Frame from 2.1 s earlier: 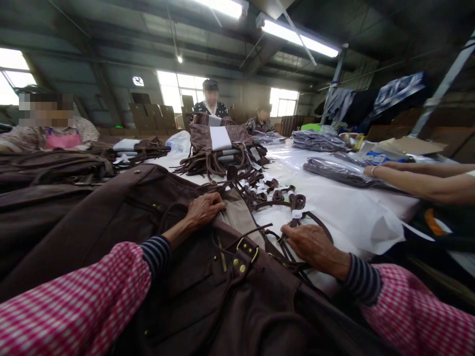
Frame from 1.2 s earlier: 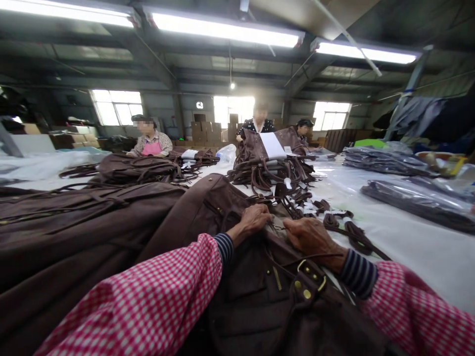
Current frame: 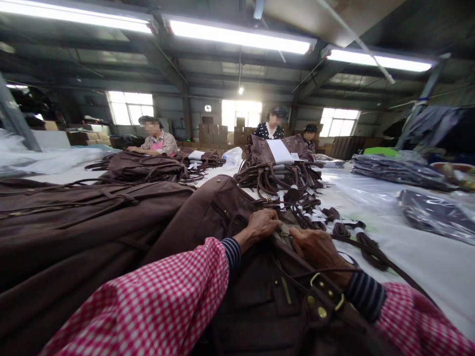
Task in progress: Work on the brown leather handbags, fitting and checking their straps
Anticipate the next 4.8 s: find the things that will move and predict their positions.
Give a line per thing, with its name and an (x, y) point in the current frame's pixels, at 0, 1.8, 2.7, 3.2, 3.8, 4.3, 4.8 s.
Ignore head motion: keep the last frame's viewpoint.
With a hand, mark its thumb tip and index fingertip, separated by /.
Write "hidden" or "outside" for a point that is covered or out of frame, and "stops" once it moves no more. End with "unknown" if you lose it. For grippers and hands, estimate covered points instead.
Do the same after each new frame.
brown leather handbag with brass buckles: (271, 287) (277, 227) (272, 283) (271, 285) (271, 280) (272, 283) (273, 285)
left hand: (278, 224)/(278, 227) (293, 206)/(276, 214) (294, 227)/(291, 216) (290, 230)/(294, 215) (296, 220)/(292, 223) (298, 220)/(293, 224) (295, 223)/(294, 225)
right hand: (297, 237)/(296, 241) (299, 218)/(293, 221) (296, 220)/(295, 225) (294, 225)/(297, 232) (310, 213)/(306, 212) (305, 214)/(300, 222) (299, 220)/(300, 230)

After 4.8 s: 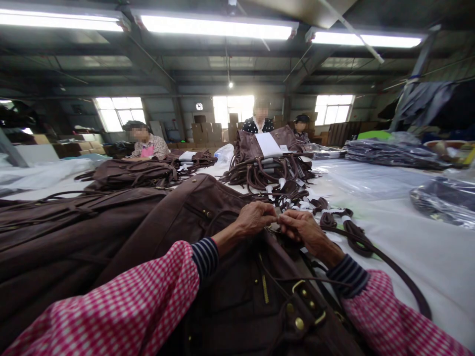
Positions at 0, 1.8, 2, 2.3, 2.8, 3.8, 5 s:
brown leather handbag with brass buckles: (254, 284) (242, 283) (238, 284) (246, 283) (246, 275) (260, 254) (243, 252)
bundled brown strap with white wrap: (288, 243) (297, 243) (297, 244) (303, 224) hidden hidden hidden
left hand: (276, 219)/(276, 222) (263, 222)/(267, 201) (259, 224)/(261, 208) (267, 205)/(258, 187) (274, 201)/(266, 188) (277, 195)/(272, 193) (249, 174)/(251, 181)
right hand: (278, 216)/(281, 226) (321, 245)/(312, 244) (319, 252)/(311, 246) (319, 230)/(319, 230) (272, 233)/(275, 235) (277, 210)/(274, 208) (289, 199)/(284, 202)

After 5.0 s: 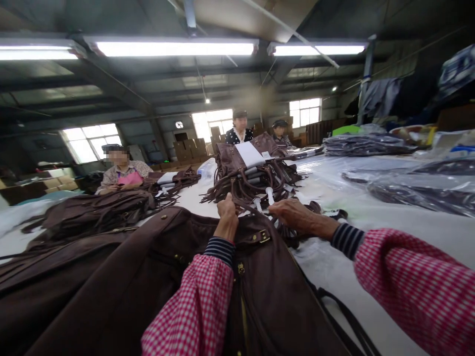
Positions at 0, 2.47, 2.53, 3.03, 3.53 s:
brown leather handbag with brass buckles: (237, 292) outside outside outside outside
left hand: (232, 191)/(235, 198) outside outside outside unknown

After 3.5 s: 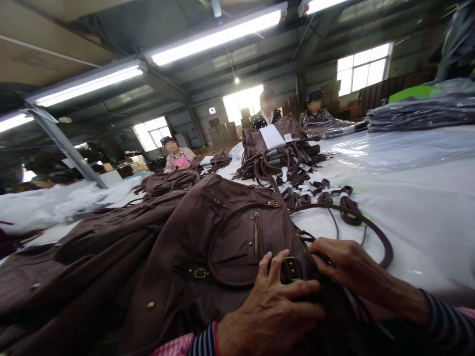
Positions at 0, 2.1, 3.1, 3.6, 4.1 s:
left hand: (309, 328)/(326, 320) (317, 307)/(318, 287) (316, 301)/(319, 284) (318, 308)/(318, 270) (318, 308)/(317, 273)

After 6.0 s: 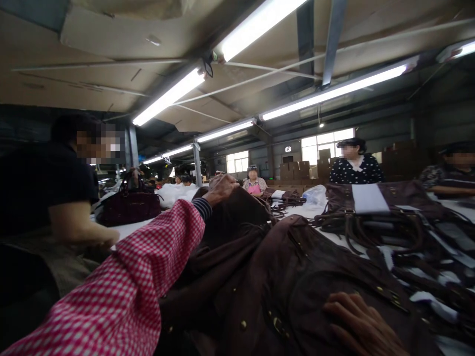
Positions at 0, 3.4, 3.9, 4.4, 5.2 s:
brown leather handbag with brass buckles: (230, 218) (324, 291) (342, 288) (349, 281) (373, 298)
left hand: (239, 186)/(234, 190) (273, 235)/(263, 232) (398, 268)/(400, 258) unknown
right hand: (335, 327)/(325, 310) outside outside outside outside

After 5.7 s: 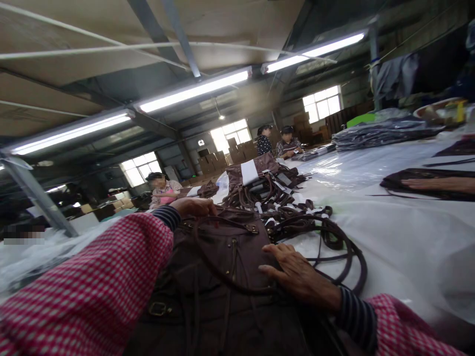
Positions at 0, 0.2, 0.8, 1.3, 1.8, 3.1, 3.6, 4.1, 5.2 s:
brown leather handbag with brass buckles: (212, 272) (210, 273) (238, 276) (250, 273) (246, 272) (245, 256) (239, 271) (234, 272) (238, 274)
right hand: (264, 269)/(263, 255) (244, 286)/(244, 267) (240, 298)/(231, 272) (265, 217)/(262, 218) (258, 204)/(258, 207) (257, 207)/(255, 208) (269, 235)/(272, 241) (279, 279)/(293, 293) (270, 260)/(261, 249)

